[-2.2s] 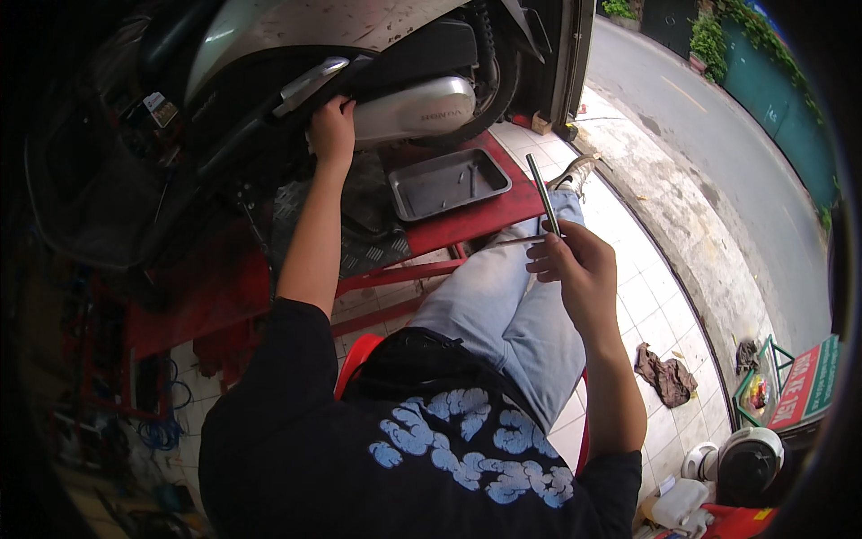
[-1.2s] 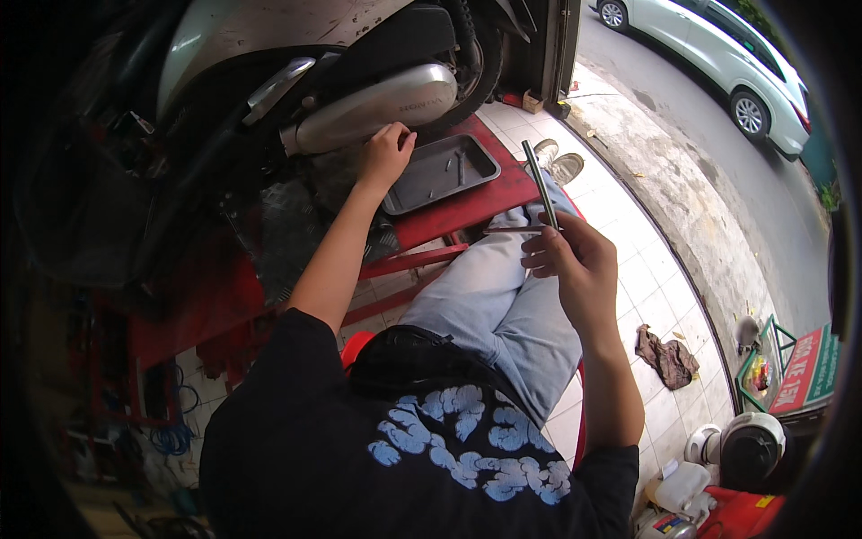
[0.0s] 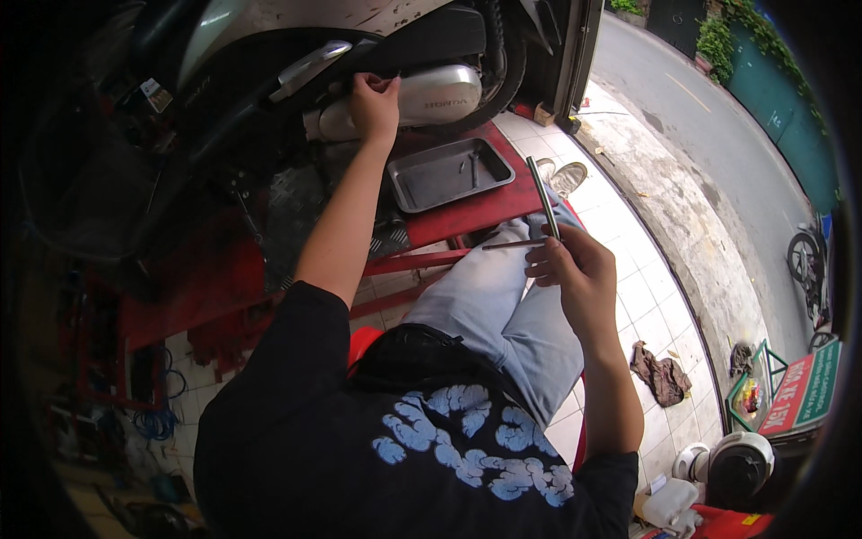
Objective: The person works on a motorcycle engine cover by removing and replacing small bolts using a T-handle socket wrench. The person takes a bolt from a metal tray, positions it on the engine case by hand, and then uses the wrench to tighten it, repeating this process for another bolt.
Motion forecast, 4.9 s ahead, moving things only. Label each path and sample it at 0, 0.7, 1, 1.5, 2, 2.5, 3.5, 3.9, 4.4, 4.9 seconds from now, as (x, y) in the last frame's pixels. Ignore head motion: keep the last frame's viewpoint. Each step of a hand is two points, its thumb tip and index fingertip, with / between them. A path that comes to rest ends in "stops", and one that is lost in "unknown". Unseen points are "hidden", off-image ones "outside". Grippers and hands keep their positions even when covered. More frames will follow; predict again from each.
left hand: (397, 78)/(377, 79) (413, 75)/(380, 79) (412, 73)/(383, 77) (413, 84)/(398, 81) (427, 102)/(417, 92) (466, 167)/(461, 159) (487, 66)/(488, 63) (479, 67)/(480, 68) (487, 71)/(487, 69) (435, 119)/(433, 126)
right hand: (552, 240)/(542, 229) (562, 240)/(552, 227) (559, 241)/(549, 229) (557, 240)/(549, 228) (558, 242)/(548, 232) (563, 241)/(554, 232) (561, 254)/(548, 240) (562, 254)/(548, 244) (559, 256)/(546, 243) (552, 250)/(539, 238)

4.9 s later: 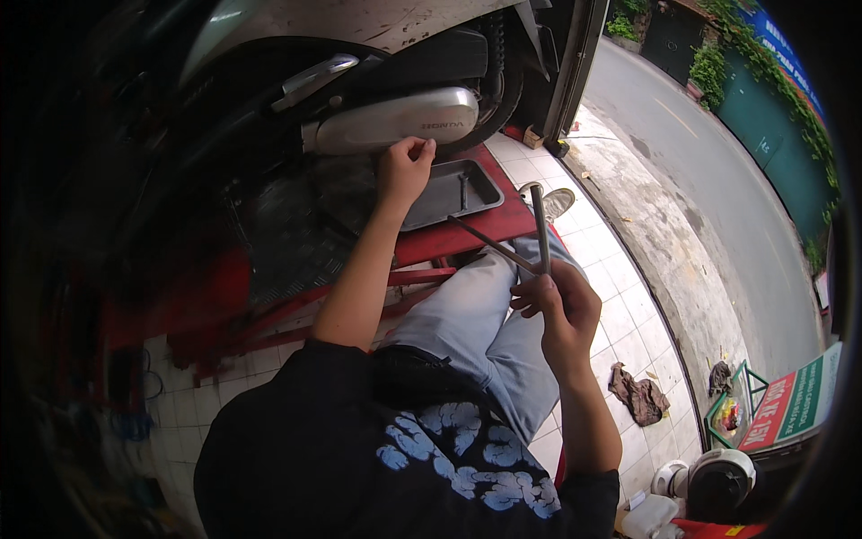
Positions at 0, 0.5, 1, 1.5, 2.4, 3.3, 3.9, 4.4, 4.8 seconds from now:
metal T-handle socket wrench: (543, 267) (428, 244) (391, 260) (419, 259) (350, 225) (343, 230) (360, 237) (370, 237) (374, 231)
left hand: (432, 139)/(430, 146) (377, 170)/(399, 174) (362, 174)/(379, 179) (394, 172)/(412, 176) (318, 141)/(338, 130) (333, 191)/(336, 190) (337, 196)/(348, 183) (339, 182)/(360, 172) (341, 168)/(355, 170)
right hand: (543, 279)/(531, 265) (410, 256)/(410, 243) (388, 284)/(388, 272) (411, 281)/(412, 267) (346, 253)/(339, 235) (347, 247)/(329, 196) (330, 271)/(345, 280) (376, 243)/(398, 193) (331, 322)/(320, 270)

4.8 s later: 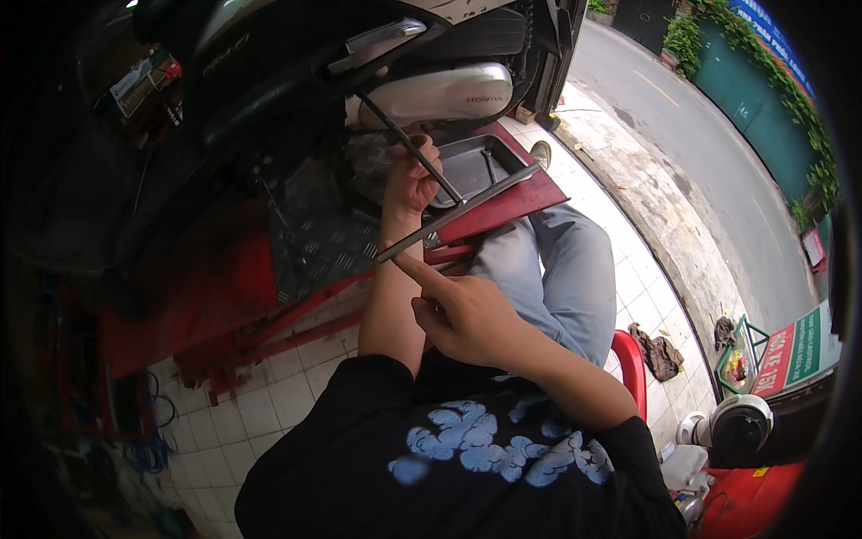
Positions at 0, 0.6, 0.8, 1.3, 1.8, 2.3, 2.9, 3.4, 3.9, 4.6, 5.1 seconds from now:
metal T-handle socket wrench: (459, 203) (451, 205) (447, 203) (433, 213) (441, 190) (442, 206) (449, 198) (443, 197) (445, 203) (407, 207) (422, 204)
left hand: (402, 140)/(421, 142) (383, 136)/(405, 143) (382, 138)/(404, 141) (385, 133)/(390, 138) (383, 132)/(402, 129) (399, 172)/(436, 163) (400, 151)/(431, 145) (393, 140)/(404, 164) (389, 139)/(401, 167) (368, 139)/(387, 144) (373, 128)/(387, 149)
right hand: (425, 306)/(408, 250) (430, 311)/(407, 258) (437, 281)/(422, 209) (409, 323)/(378, 260) (461, 220)/(474, 225) (419, 257)/(433, 248) (438, 285)/(429, 233) (467, 260)/(490, 192) (470, 241)/(487, 173) (446, 265)/(453, 206) (434, 254)/(466, 168)

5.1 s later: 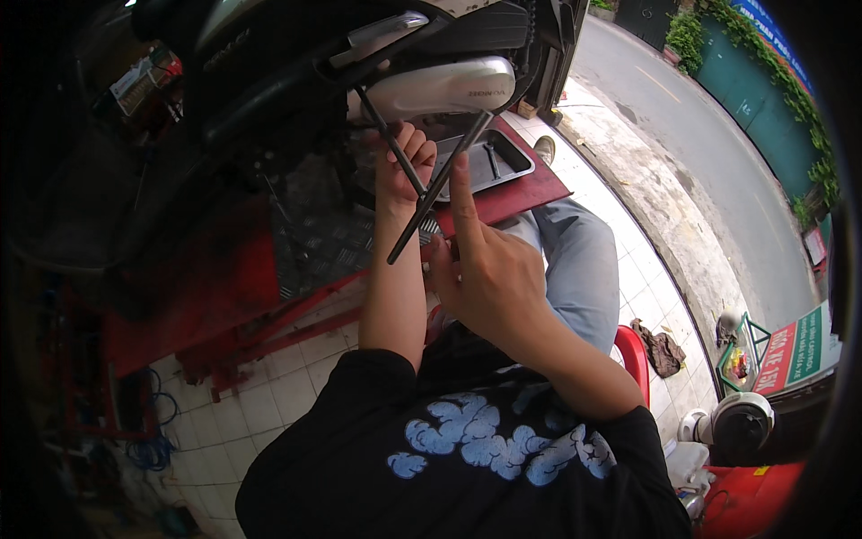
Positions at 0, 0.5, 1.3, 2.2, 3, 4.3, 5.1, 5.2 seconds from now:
left hand: (374, 121)/(388, 142) (387, 124)/(403, 124) (369, 127)/(388, 123) (372, 124)/(385, 121) (375, 122)/(392, 120) (372, 120)/(389, 128) (368, 121)/(390, 132) (366, 120)/(391, 135)
right hand: (436, 247)/(469, 159) (407, 274)/(398, 200) (451, 237)/(482, 165) (397, 299)/(385, 226) (424, 210)/(453, 231) (424, 221)/(469, 174) (440, 200)/(464, 197) (444, 192)/(462, 195)

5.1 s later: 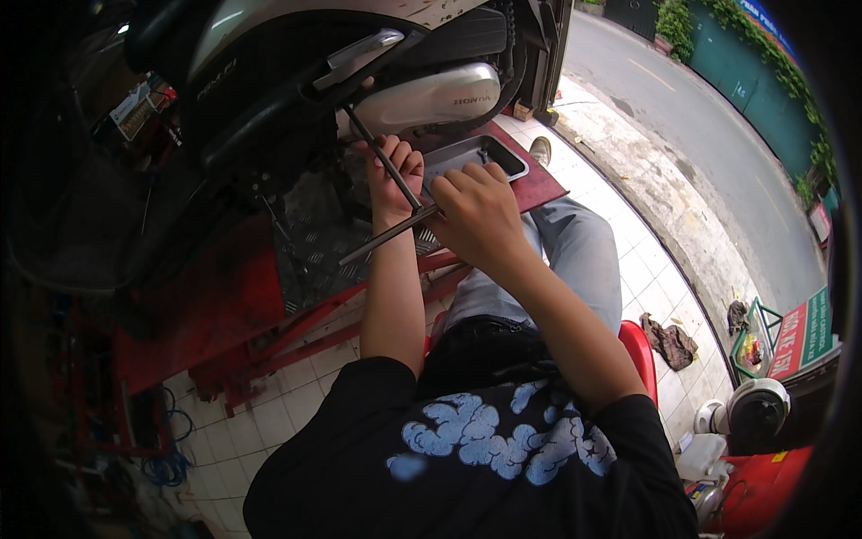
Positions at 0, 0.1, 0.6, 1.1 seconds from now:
left hand: (355, 137)/(376, 147) (353, 137)/(377, 150) (295, 178)/(340, 175) (331, 186)/(361, 189)
right hand: (425, 208)/(447, 204) (429, 200)/(445, 202) (435, 203)/(442, 203) (445, 202)/(446, 194)

